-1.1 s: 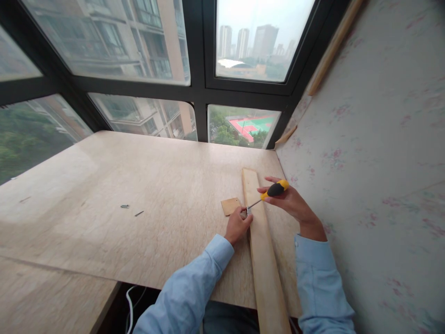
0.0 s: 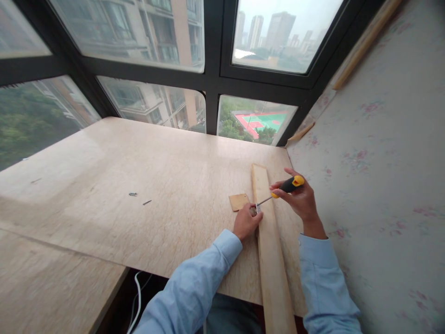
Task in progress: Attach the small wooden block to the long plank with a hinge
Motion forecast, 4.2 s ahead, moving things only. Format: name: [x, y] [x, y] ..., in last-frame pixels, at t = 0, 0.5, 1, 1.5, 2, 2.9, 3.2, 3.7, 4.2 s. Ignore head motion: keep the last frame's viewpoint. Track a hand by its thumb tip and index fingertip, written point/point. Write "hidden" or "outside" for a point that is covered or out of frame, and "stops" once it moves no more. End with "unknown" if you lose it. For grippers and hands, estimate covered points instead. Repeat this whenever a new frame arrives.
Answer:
yellow and black screwdriver: [281, 191] [281, 189] [284, 194] [284, 191] [285, 194] [289, 191] [276, 198] [282, 210] [282, 209]
right hand: [275, 191]/[285, 169] [276, 189]/[281, 176] [280, 201]/[279, 184] [274, 194]/[281, 179] [272, 192]/[280, 190] [280, 192]/[280, 190] [270, 199]/[268, 196] [272, 207]/[272, 212] [274, 207]/[276, 209]

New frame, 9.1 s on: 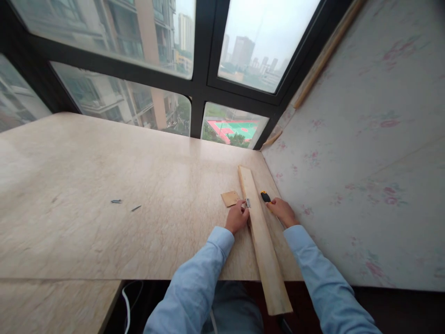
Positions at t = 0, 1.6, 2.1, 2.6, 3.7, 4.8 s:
small dark screw: [136, 208] [136, 208] [136, 208] [136, 208] [134, 209] [247, 202]
left hand: [247, 210]/[247, 202] [236, 228]/[236, 220] [124, 219]/[118, 209] [121, 232]/[119, 220] [130, 213]/[131, 215] [250, 202]/[252, 202]
right hand: [267, 203]/[271, 206] [249, 216]/[259, 205] unknown

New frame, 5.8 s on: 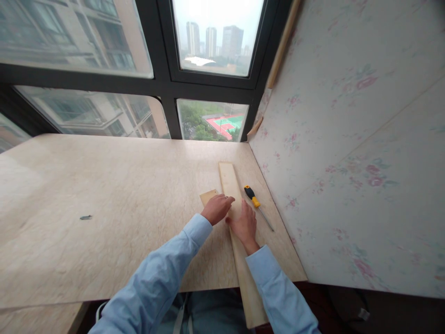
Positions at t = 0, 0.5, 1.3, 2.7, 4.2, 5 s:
yellow and black screwdriver: [254, 201] [254, 201] [254, 201] [257, 186] [252, 187] [247, 187]
left hand: [230, 204]/[232, 204] [224, 215]/[221, 210] [232, 211]/[229, 209] [234, 214]/[229, 208] stops
right hand: [229, 218]/[243, 200] [228, 216]/[244, 199] [235, 214]/[244, 199] [258, 185]/[257, 183] [248, 190]/[253, 184] [237, 191]/[247, 182]

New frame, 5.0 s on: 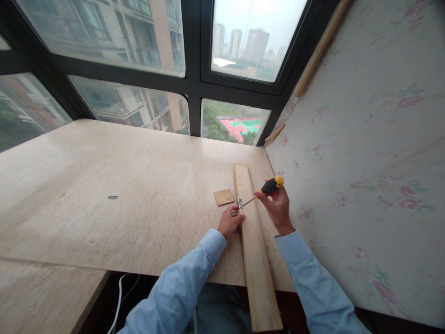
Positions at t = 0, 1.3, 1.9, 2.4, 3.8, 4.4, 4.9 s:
right hand: [256, 193]/[266, 186] [256, 192]/[258, 183] [255, 189]/[258, 185] [250, 193]/[262, 191] [253, 192]/[267, 181] [254, 192]/[269, 177] [263, 194]/[277, 173]

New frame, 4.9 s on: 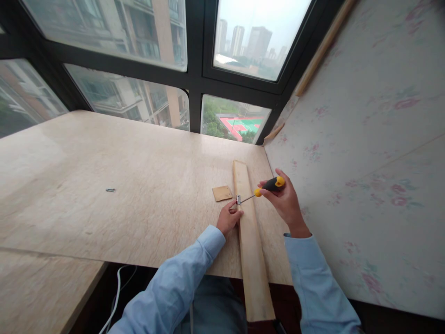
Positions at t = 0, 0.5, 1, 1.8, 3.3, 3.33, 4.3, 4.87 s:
right hand: [262, 189]/[276, 170] [263, 191]/[273, 174] [258, 193]/[260, 181] [254, 191]/[262, 183] [253, 185]/[264, 181] [253, 185]/[265, 180] [258, 190]/[266, 176] [258, 188]/[269, 175]

